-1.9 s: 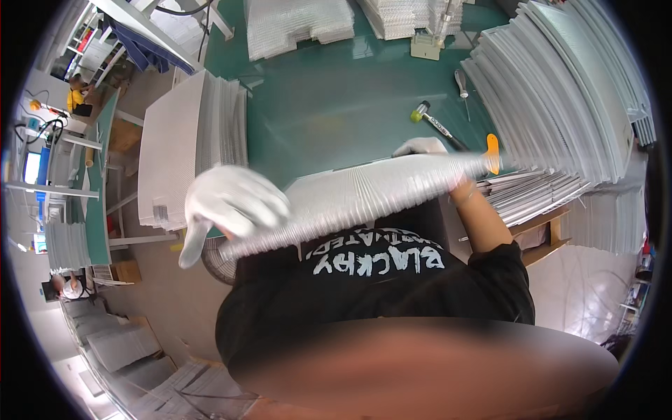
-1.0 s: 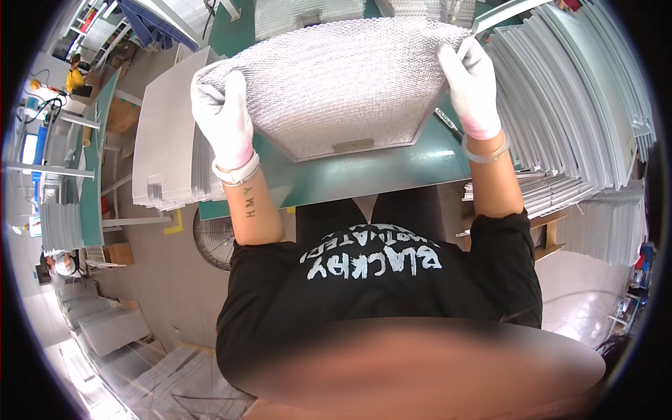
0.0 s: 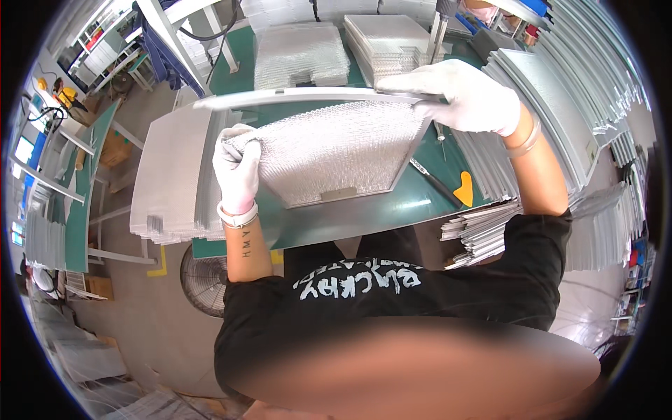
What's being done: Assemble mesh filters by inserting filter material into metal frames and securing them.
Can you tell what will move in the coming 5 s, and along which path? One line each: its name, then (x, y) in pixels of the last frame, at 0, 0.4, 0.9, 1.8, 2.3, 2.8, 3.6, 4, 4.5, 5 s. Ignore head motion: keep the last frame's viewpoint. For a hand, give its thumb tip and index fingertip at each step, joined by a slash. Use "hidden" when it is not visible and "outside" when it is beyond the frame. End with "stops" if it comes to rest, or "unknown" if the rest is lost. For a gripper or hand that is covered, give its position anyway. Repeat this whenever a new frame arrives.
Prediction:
framed metal mesh filter: (336, 149) (329, 160) (330, 161) (332, 145) (336, 148) (334, 162) (303, 151) (310, 151) (308, 152) (325, 183)
yellow-tipped mallet: (434, 182) (434, 182) (434, 182) (434, 182) (434, 182) (434, 182) (455, 149) (507, 130) (456, 162) hidden
left hand: (254, 142)/(246, 134) (269, 145)/(262, 134) (273, 146)/(234, 128) (244, 130)/(229, 114) (241, 127)/(229, 116) (253, 135)/(234, 121) (402, 145)/(421, 129) (416, 138)/(410, 92) (411, 149)/(408, 127) (200, 139)/(227, 146)
right hand: (421, 109)/(384, 83) (388, 125)/(345, 108) (353, 136)/(309, 119) (347, 119)/(296, 105) (306, 116)/(285, 100) (290, 131)/(290, 112) (458, 167)/(456, 157) (504, 172)/(500, 136) (461, 183)/(455, 152) (434, 161)/(430, 138)

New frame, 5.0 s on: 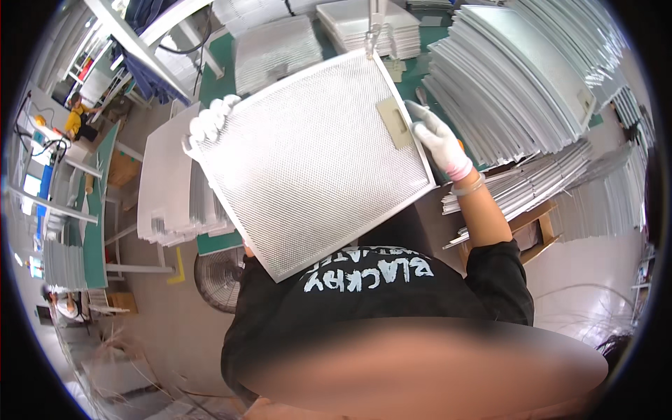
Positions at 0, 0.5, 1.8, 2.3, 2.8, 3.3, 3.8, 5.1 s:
framed metal mesh filter: (313, 166) (406, 158) (561, 70) (537, 56) (538, 58) (538, 58) (538, 58) hidden
fine flat mesh sheet: (166, 173) (166, 173) (166, 173) (164, 171) (145, 159) (239, 107) (294, 157) (311, 165)
corrugated notched mesh sheet: (276, 47) (276, 47) (276, 47) (276, 47) (276, 47) (273, 47) (270, 47) (307, 147)
left hand: (182, 139)/(205, 141) (258, 94)/(288, 77) (191, 209)/(166, 208) (178, 206)/(155, 205) (132, 205)/(123, 204) (257, 220)/(217, 190) (314, 193)/(300, 179) (284, 183)/(260, 171)
right hand: (416, 129)/(411, 107) (517, 152)/(516, 121) (621, 128)/(618, 119) (599, 105)/(602, 101) (559, 162)/(563, 145) (330, 47)/(338, 42) (303, 36)/(312, 25) (347, 171)/(357, 132)

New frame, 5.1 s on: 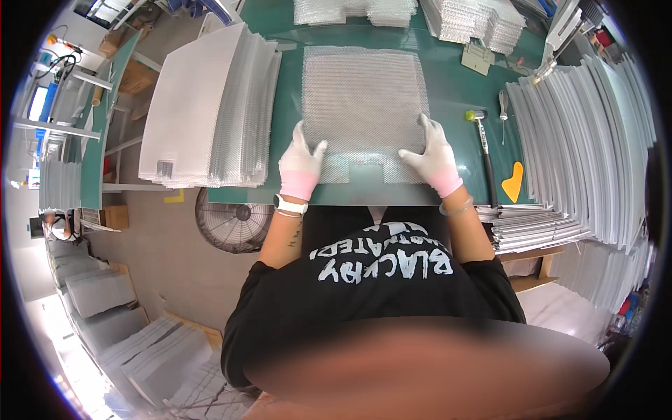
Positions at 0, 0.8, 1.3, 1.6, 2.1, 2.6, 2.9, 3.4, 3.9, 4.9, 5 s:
coarse notched mesh sheet: (472, 8) (472, 8) (472, 8) outside outside (327, 57) (376, 93) (372, 101) (381, 111) (377, 142) (375, 143)
small olive latch plate: (477, 57) (477, 57) (477, 57) (477, 57) (477, 57) (477, 57) (477, 57) (477, 57) (480, 58) (385, 234) (387, 223)
left hand: (325, 143)/(299, 121) (322, 141)/(298, 117) (343, 155)/(324, 121) (346, 146)/(330, 117) (346, 144)/(334, 112) (326, 121)/(315, 99) (341, 134)/(305, 101) (346, 139)/(319, 108) (344, 152)/(344, 115) (353, 203)/(363, 206) (353, 203)/(363, 207)
right hand: (403, 153)/(426, 114) (398, 152)/(420, 118) (438, 56)/(448, 45) outside outside (421, 142)/(447, 99) (433, 139)/(455, 97) (423, 136)/(434, 110) (474, 63)/(478, 56) (391, 232)/(382, 229) (392, 220)/(380, 218)

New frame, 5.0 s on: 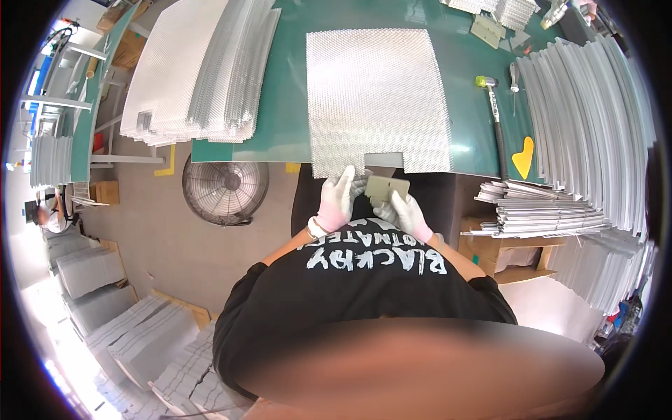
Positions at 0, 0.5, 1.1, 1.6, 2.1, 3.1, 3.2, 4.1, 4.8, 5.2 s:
coarse notched mesh sheet: (377, 100) (373, 104) (376, 101) (384, 125) (386, 108) (377, 71) (377, 71) (377, 71) (357, 38) (364, 39)
small olive latch plate: (386, 190) (381, 180) (388, 174) (412, 199) (402, 169) (386, 127) (386, 127) (386, 127) (358, 86) (361, 84)
bendable aluminium frame strip: hidden hidden hidden hidden hidden (401, 164) (394, 174) (440, 190) (433, 159) (439, 155)
left hand: (349, 167)/(360, 173) (372, 180)/(378, 183) (363, 183)/(368, 163) (416, 178)/(429, 149) (402, 146)/(419, 129) (354, 160)/(371, 171) (292, 161)/(322, 172) (388, 182)/(394, 170) (414, 79)/(420, 77) (418, 80)/(421, 79)
right hand: (392, 189)/(378, 186) (397, 174)/(389, 178) (390, 183)/(375, 191) (421, 189)/(421, 181) (393, 193)/(390, 189) (452, 206)/(440, 194) (488, 198)/(472, 185) (436, 105)/(429, 107) (436, 142)/(438, 118) (442, 144)/(445, 121)

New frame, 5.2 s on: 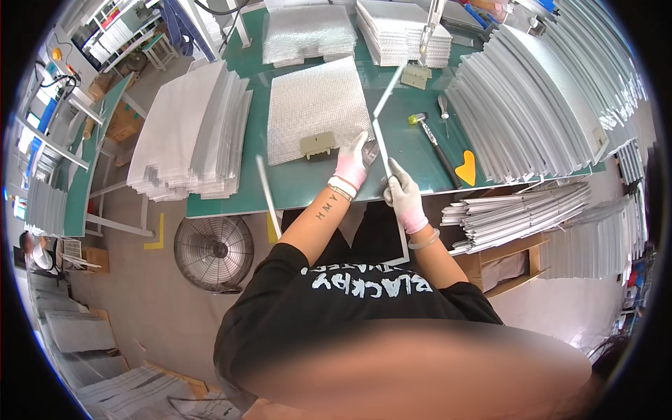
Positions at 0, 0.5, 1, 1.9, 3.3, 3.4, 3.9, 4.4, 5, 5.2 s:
coarse notched mesh sheet: (317, 109) (314, 110) (313, 108) (326, 114) outside (312, 2) (320, 33) (315, 40) (314, 67) (312, 66)
small olive latch plate: (317, 144) (316, 144) (314, 141) (335, 148) (318, 80) (318, 82) (320, 105) (320, 112) (321, 133) (318, 130)
bendable aluminium frame strip: (391, 189) (389, 190) (389, 189) (406, 188) (398, 126) (397, 127) (395, 122) (392, 130) stops
left hand: (362, 133)/(365, 132) (362, 132)/(365, 131) (359, 130)/(360, 129) (320, 166)/(319, 155) (244, 95)/(232, 74) (249, 102)/(240, 81) (229, 91)/(229, 81) (239, 105)/(234, 89) (240, 115)/(233, 95) (228, 104)/(220, 91)
right hand: (391, 178)/(391, 161) (389, 182)/(388, 164) (389, 181)/(386, 164) (376, 133)/(380, 134) (397, 74)/(398, 65) (396, 79)/(393, 67) (410, 74)/(404, 62) (402, 70)/(404, 56) (403, 83)/(398, 72) (402, 71)/(403, 64)

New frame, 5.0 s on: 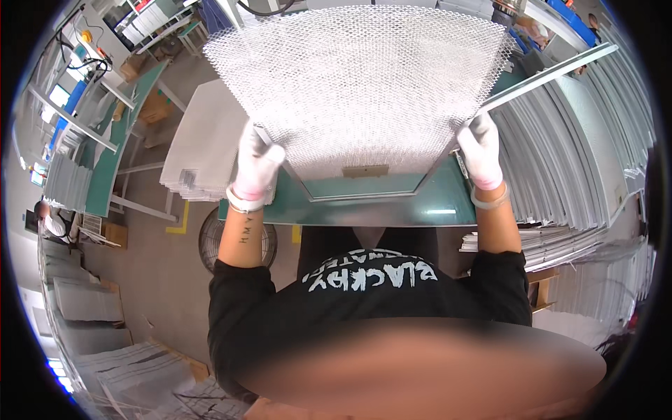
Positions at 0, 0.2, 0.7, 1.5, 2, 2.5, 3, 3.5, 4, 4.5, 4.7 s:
coarse notched mesh sheet: (362, 94) (361, 94) (357, 116) (370, 174) (380, 255) (381, 255) (360, 150) (361, 146) (372, 152) (365, 155) (366, 156)
small olive latch plate: (365, 171) (364, 170) (362, 179) (362, 190) (362, 195) (362, 189) (363, 179) (363, 177) (373, 185) (367, 189) (366, 190)
bendable aluminium frame strip: (436, 168) (433, 174) (429, 168) (457, 147) (437, 203) (440, 202) (429, 157) (428, 153) (447, 164) (441, 169) (438, 169)
left hand: (285, 137)/(279, 115) (274, 126)/(267, 112) (288, 154)/(285, 143) (295, 193)/(300, 188) (314, 222)/(326, 210) (391, 206)/(398, 192) (275, 152)/(272, 141) (285, 154)/(282, 146) (314, 140)/(310, 129) (319, 128)/(313, 125) (319, 128)/(314, 123)
right hand: (448, 125)/(444, 113) (449, 114)/(450, 107) (442, 132)/(442, 122) (475, 146)/(464, 146) (475, 249)/(471, 239) (474, 238)/(471, 233) (441, 119)/(435, 109) (442, 116)/(495, 78) (440, 127)/(405, 105) (421, 126)/(391, 111) (422, 124)/(390, 108)

